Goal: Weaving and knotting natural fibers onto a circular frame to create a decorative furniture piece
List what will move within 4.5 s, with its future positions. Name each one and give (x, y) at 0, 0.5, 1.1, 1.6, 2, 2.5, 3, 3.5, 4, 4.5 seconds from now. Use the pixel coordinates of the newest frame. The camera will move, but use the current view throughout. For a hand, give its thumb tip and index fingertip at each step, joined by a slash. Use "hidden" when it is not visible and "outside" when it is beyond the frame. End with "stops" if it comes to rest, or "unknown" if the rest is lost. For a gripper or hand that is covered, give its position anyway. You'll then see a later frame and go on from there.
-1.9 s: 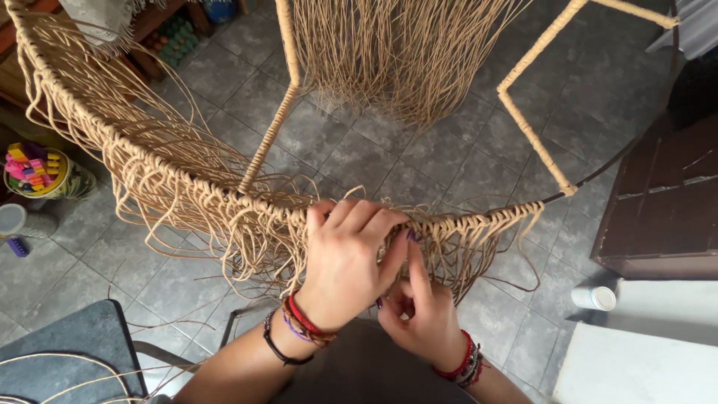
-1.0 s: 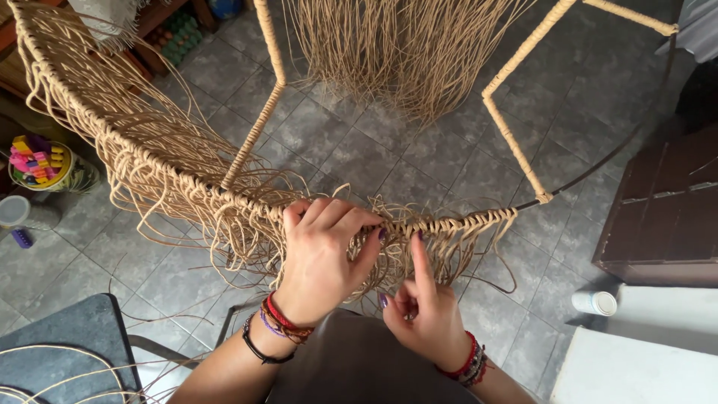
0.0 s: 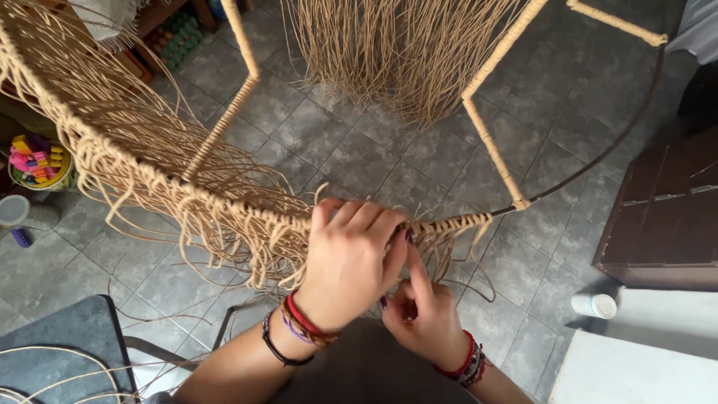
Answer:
circular metal frame with fiber fringe: (224, 205) (219, 204) (221, 203) (218, 200) (219, 203) (268, 182) (244, 180) (231, 189) (245, 201) (246, 202)
left hand: (402, 232)/(400, 228) (388, 233)/(392, 231) (386, 237)/(392, 226) (384, 237)/(392, 227) (389, 237)/(395, 227) (394, 271)/(375, 224) (376, 247)/(339, 240) (343, 257)/(308, 231) (375, 249)/(348, 238) (408, 248)/(384, 235)
right hand: (389, 302)/(407, 246) (392, 301)/(413, 241) (412, 299)/(441, 243) (424, 295)/(452, 239) (422, 293)/(453, 238) (436, 301)/(434, 245) (509, 224)/(503, 227) (509, 217)/(510, 230) (503, 213)/(503, 223) (492, 217)/(492, 220)

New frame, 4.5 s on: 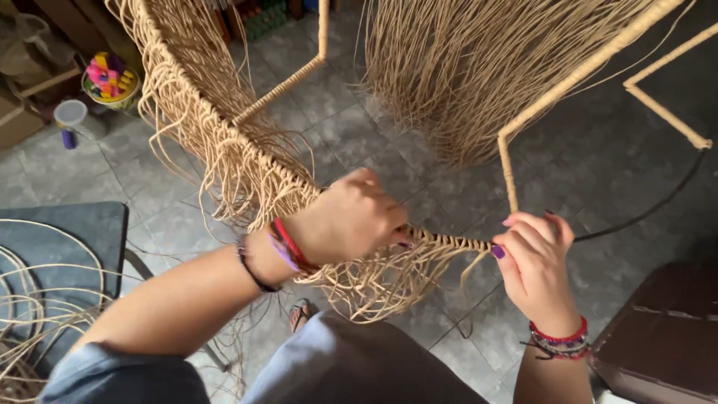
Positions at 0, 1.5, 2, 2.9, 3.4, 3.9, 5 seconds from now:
circular metal frame with fiber fringe: (275, 166) (271, 164) (280, 160) (358, 188) stops
left hand: (409, 242)/(391, 224) (478, 250)/(464, 247) (471, 269)/(455, 223) outside outside outside outside
right hand: (496, 244)/(495, 249) (498, 240)/(494, 241) (492, 246)/(492, 225) outside outside outside (43, 361)/(47, 366)

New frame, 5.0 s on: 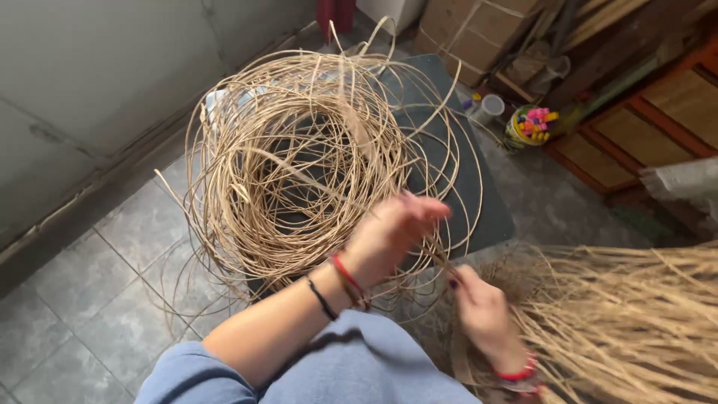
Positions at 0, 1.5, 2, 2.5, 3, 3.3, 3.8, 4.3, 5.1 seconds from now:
long tan fiber strand: (440, 256) (455, 287) (448, 313) outside outside outside outside outside outside
left hand: (423, 211)/(445, 209) (449, 266)/(470, 270) (414, 228)/(429, 246) (448, 326)/(448, 328) outside outside outside outside outside
right hand: (457, 285)/(448, 284) (470, 319)/(459, 317) (473, 353)/(458, 350) outside outside outside outside outside outside

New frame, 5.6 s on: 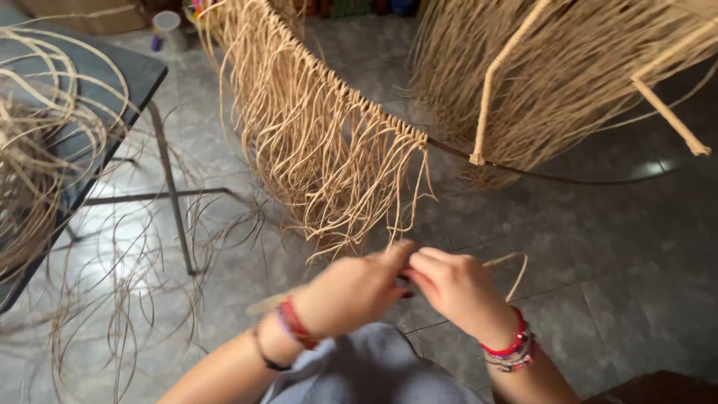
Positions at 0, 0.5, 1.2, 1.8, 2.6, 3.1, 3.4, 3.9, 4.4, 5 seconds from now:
long tan fiber strand: (405, 273) (396, 265) (362, 255) (387, 265) (429, 154) (440, 189) (444, 179) (431, 188) (425, 192) (408, 191)
left hand: (400, 290)/(411, 245) (387, 274)/(383, 270) (323, 245)/(327, 254) (335, 245)/(352, 257) (445, 198)/(428, 150) (431, 242)/(433, 252) (446, 170)/(438, 177) (400, 168)/(421, 177) (368, 143)/(346, 151) (348, 162)/(380, 126)
right hand: (407, 272)/(419, 278) (408, 266)/(395, 267) (405, 277)/(390, 270) (427, 290)/(425, 297) (443, 147)/(444, 152) (444, 210)/(428, 202) (438, 208)/(444, 213) (451, 199)/(439, 203) (426, 198)/(421, 210) (408, 201)/(403, 208)

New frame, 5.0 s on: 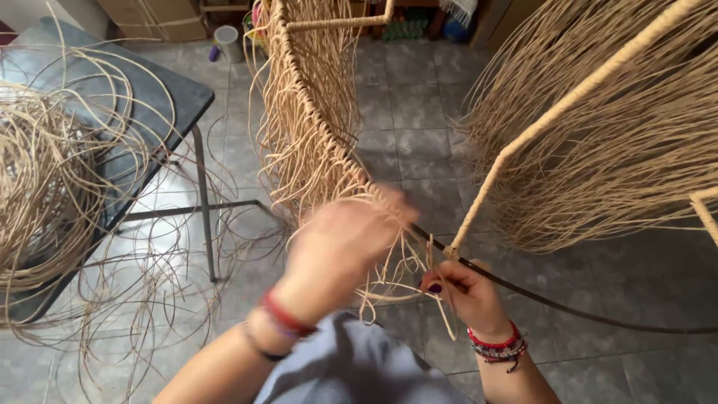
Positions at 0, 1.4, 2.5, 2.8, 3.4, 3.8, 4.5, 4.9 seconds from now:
circular metal frame with fiber fringe: (325, 129) (325, 129) (325, 129) (325, 129) (325, 129) (325, 129) (286, 90) (287, 87)
long tan fiber strand: (433, 269) (421, 247) (378, 229) (379, 211) (390, 202) (376, 202) (338, 209) (352, 214)
left hand: (370, 244)/(410, 215) (379, 230)/(409, 216) (364, 212)/(391, 214) (385, 146)/(386, 168) (392, 124)/(386, 149) (363, 147)/(364, 171) (302, 218)/(324, 243) (348, 238)/(363, 228)
right hand: (431, 282)/(426, 287) (418, 279)/(411, 280) (395, 247)/(391, 231) (387, 248)/(390, 243) (385, 243)/(381, 237) (383, 250)/(372, 246) (385, 210)/(391, 210) (380, 202)/(389, 206)

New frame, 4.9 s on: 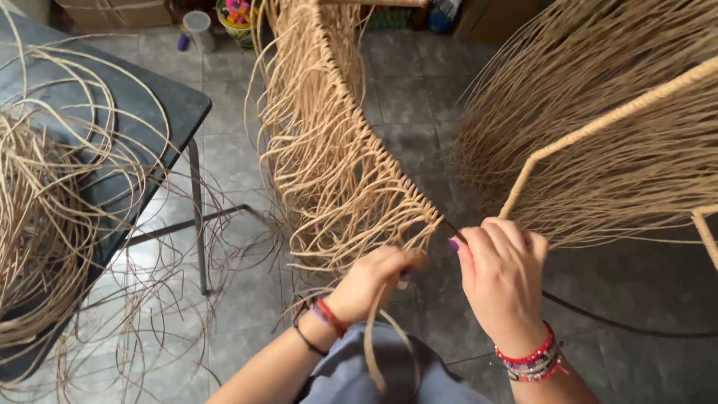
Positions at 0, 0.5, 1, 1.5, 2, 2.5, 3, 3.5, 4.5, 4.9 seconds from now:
circular metal frame with fiber fringe: (359, 123) (397, 102) stops
long tan fiber strand: hidden hidden hidden hidden hidden (33, 175) outside outside (10, 283) (130, 287)
left hand: (406, 272)/(424, 262) (384, 293)/(418, 259) (145, 300)/(149, 280) outside outside outside outside outside outside/(27, 262) (147, 288)/(139, 296)
right hand: (454, 241)/(461, 244) (469, 223)/(476, 204) (178, 305)/(155, 283) outside (66, 195)/(42, 175) (45, 181)/(27, 181) outside outside (108, 287)/(90, 289) (195, 277)/(199, 299)

